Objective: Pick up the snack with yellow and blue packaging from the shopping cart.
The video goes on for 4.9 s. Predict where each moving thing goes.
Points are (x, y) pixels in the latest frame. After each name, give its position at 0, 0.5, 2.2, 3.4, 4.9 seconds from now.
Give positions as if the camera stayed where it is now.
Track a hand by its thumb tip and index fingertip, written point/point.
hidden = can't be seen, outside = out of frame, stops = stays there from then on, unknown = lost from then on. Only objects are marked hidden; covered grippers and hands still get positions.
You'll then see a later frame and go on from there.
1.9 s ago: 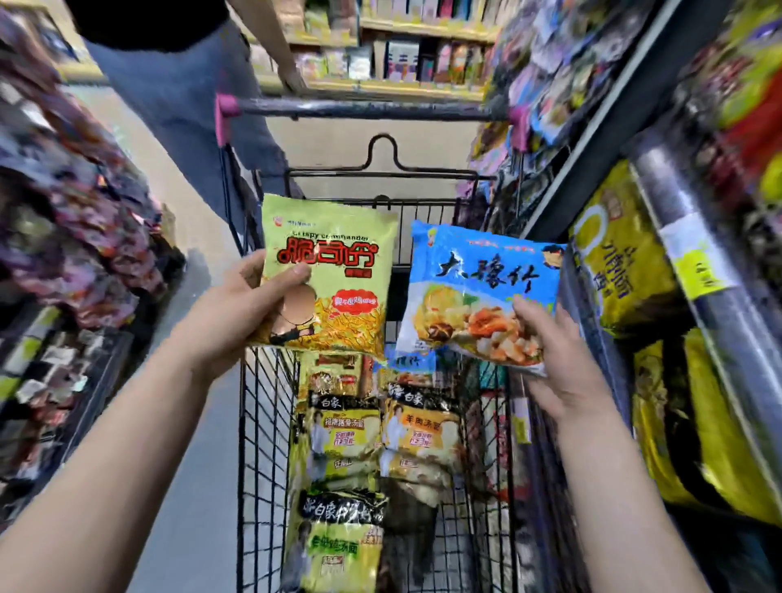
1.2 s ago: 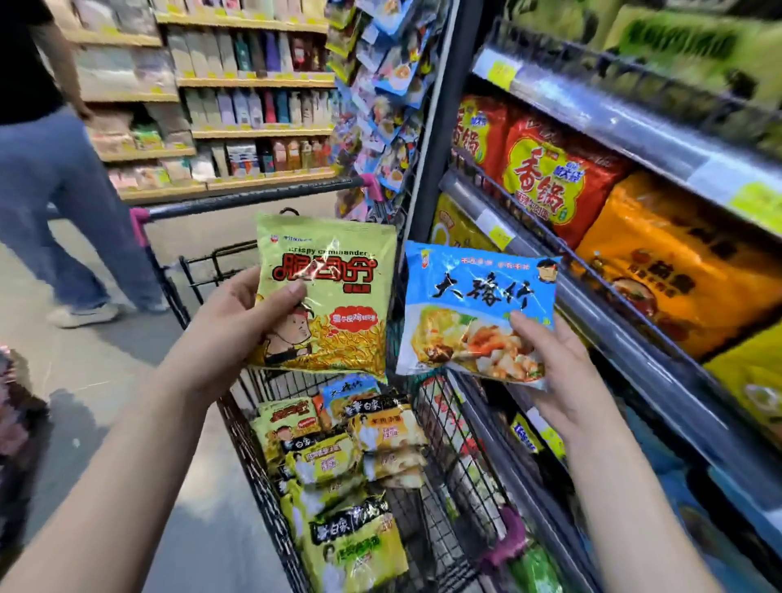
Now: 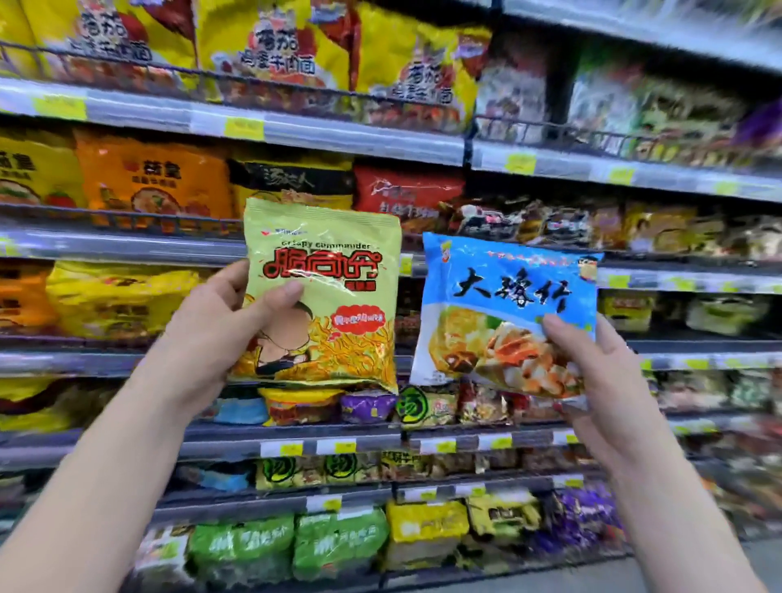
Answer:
yellow-green Crispy Commander snack packet: (320, 295) (578, 264) hidden hidden hidden
blue noodle snack packet: (507, 317) outside hidden hidden outside
left hand: (296, 288)/(296, 262) (627, 256)/(607, 242) unknown
right hand: (545, 325)/(548, 297) outside unknown

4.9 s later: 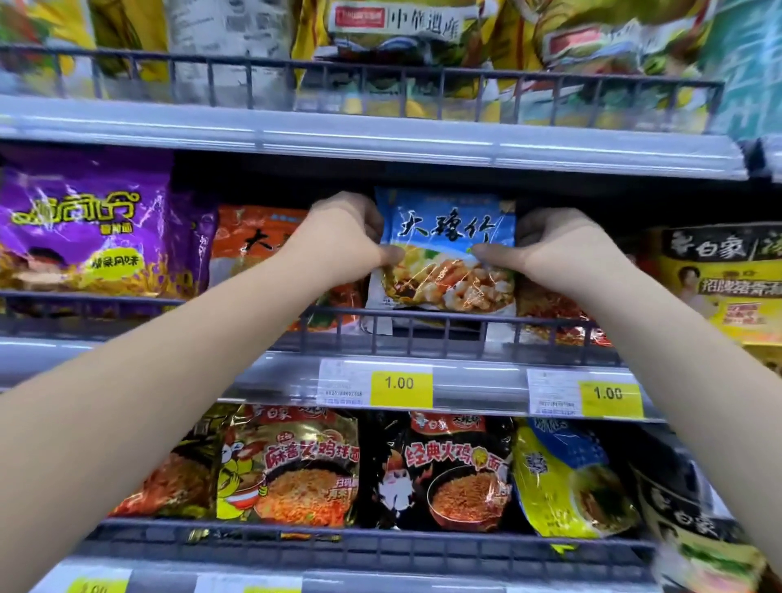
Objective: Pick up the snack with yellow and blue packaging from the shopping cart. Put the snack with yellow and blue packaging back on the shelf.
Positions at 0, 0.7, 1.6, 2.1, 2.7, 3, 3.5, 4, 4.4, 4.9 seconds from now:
blue noodle snack packet: (445, 259) (444, 280) (411, 283) hidden hidden hidden hidden hidden hidden hidden
left hand: (410, 254)/(384, 233) (417, 294)/(380, 257) (355, 258)/(336, 232) unknown
right hand: (465, 245)/(506, 234) (463, 283)/(502, 264) (385, 251)/(404, 242) outside unknown

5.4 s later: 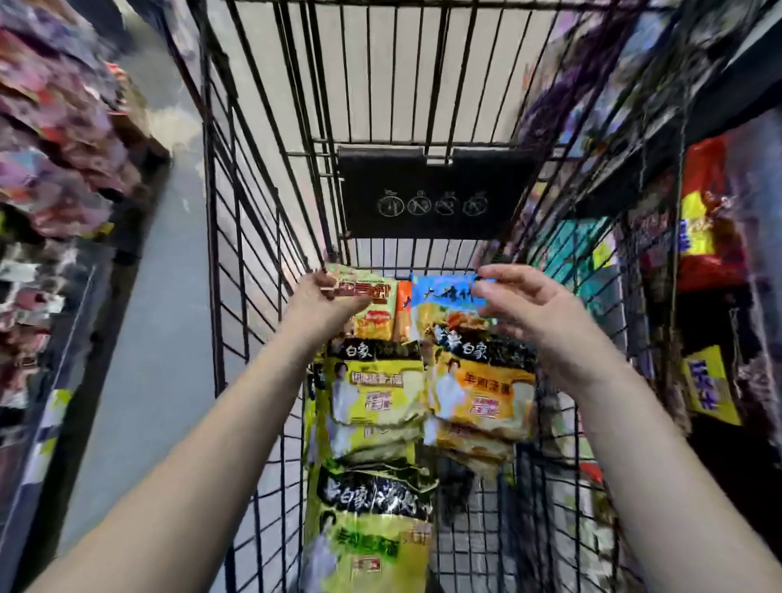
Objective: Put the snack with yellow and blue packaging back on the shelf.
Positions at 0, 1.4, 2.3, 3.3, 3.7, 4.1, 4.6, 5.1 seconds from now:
yellow-green Crispy Commander snack packet: (363, 307) (375, 300) (372, 266) (340, 270) (311, 242) hidden hidden hidden
blue noodle snack packet: (448, 306) (448, 306) (452, 304) (468, 271) (520, 258) hidden hidden hidden
left hand: (369, 296)/(337, 283) (377, 308)/(354, 306) (373, 272)/(359, 261) (344, 282)/(333, 267) (311, 258)/(303, 233) unknown
right hand: (482, 287)/(478, 274) (492, 280)/(504, 275) (457, 304)/(495, 297) (471, 285)/(481, 271) (522, 278)/(521, 268) unknown

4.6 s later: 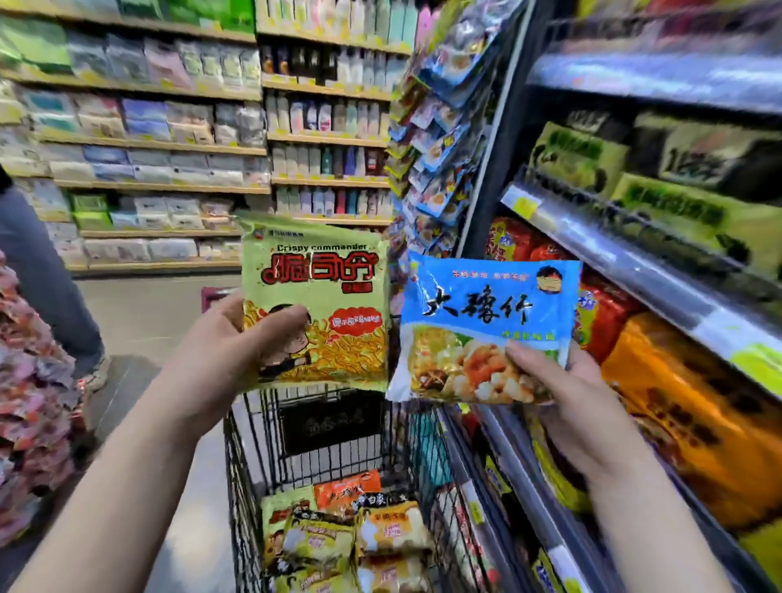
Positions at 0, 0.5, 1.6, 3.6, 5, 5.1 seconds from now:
yellow-green Crispy Commander snack packet: (315, 304) (568, 452) hidden hidden hidden hidden
left hand: (301, 320)/(298, 300) (535, 535)/(527, 383) unknown

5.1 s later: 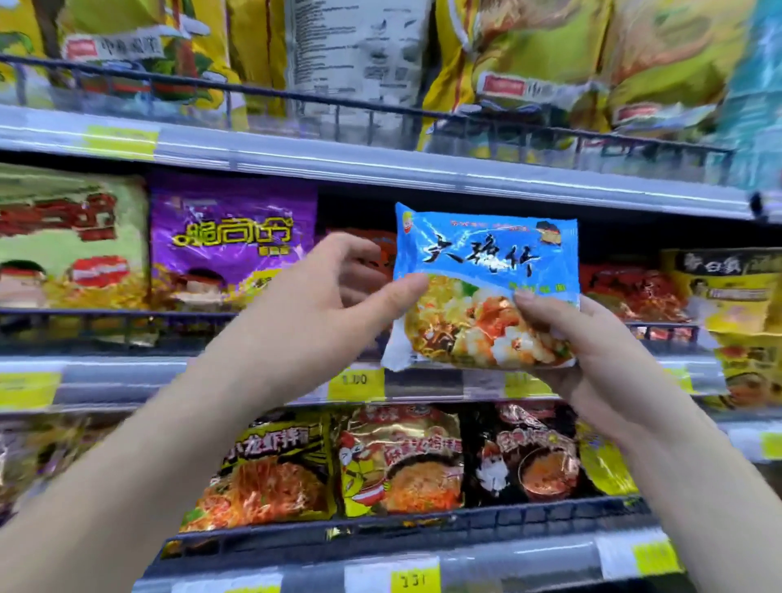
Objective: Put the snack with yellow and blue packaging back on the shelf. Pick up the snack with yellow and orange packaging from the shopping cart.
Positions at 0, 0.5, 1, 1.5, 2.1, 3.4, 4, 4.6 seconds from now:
blue noodle snack packet: (486, 290) (543, 261) (535, 279) (556, 293) (472, 297) hidden hidden hidden
left hand: (434, 289)/(395, 257) (507, 259)/(465, 240) (496, 293)/(458, 262) (508, 301)/(464, 255) (249, 347)/(214, 300) unknown
right hand: (518, 300)/(503, 295) (564, 261)/(562, 269) (542, 283)/(546, 267) (553, 285)/(582, 274) (296, 376)/(293, 328) unknown

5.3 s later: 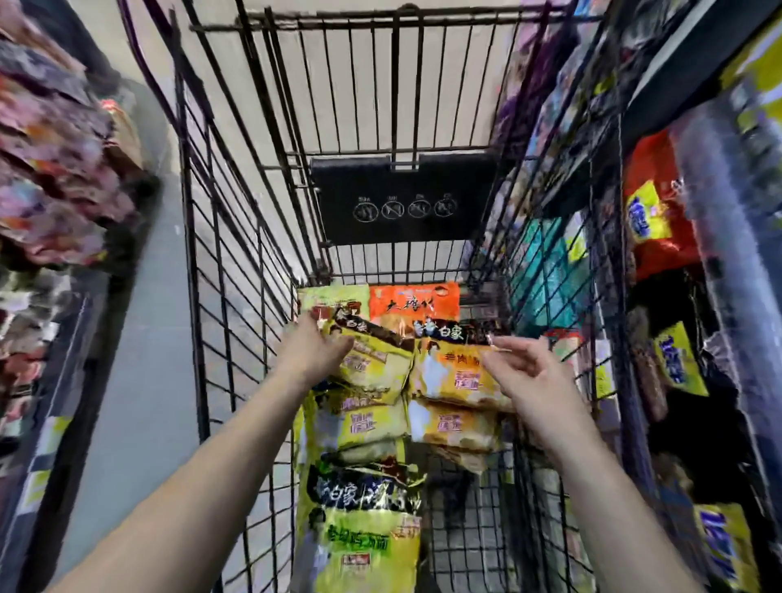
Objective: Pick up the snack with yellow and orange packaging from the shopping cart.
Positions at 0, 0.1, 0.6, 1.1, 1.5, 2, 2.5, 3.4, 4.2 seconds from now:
yellow and black noodle packet: (365, 356) (367, 358) (366, 358) (344, 362) (339, 358) (321, 333) outside hidden hidden
orange and black noodle packet: (461, 366) (461, 366) (461, 363) (461, 367) (462, 383) (476, 382) outside hidden hidden
left hand: (352, 336)/(310, 319) (358, 335)/(313, 323) (370, 358)/(323, 345) (349, 367)/(321, 348) (340, 365)/(317, 346) (320, 344)/(297, 319) unknown
right hand: (477, 355)/(489, 344) (478, 358)/(492, 347) (477, 351)/(515, 334) (468, 364)/(513, 357) (457, 379)/(500, 367) (477, 377)/(517, 359) outside unknown

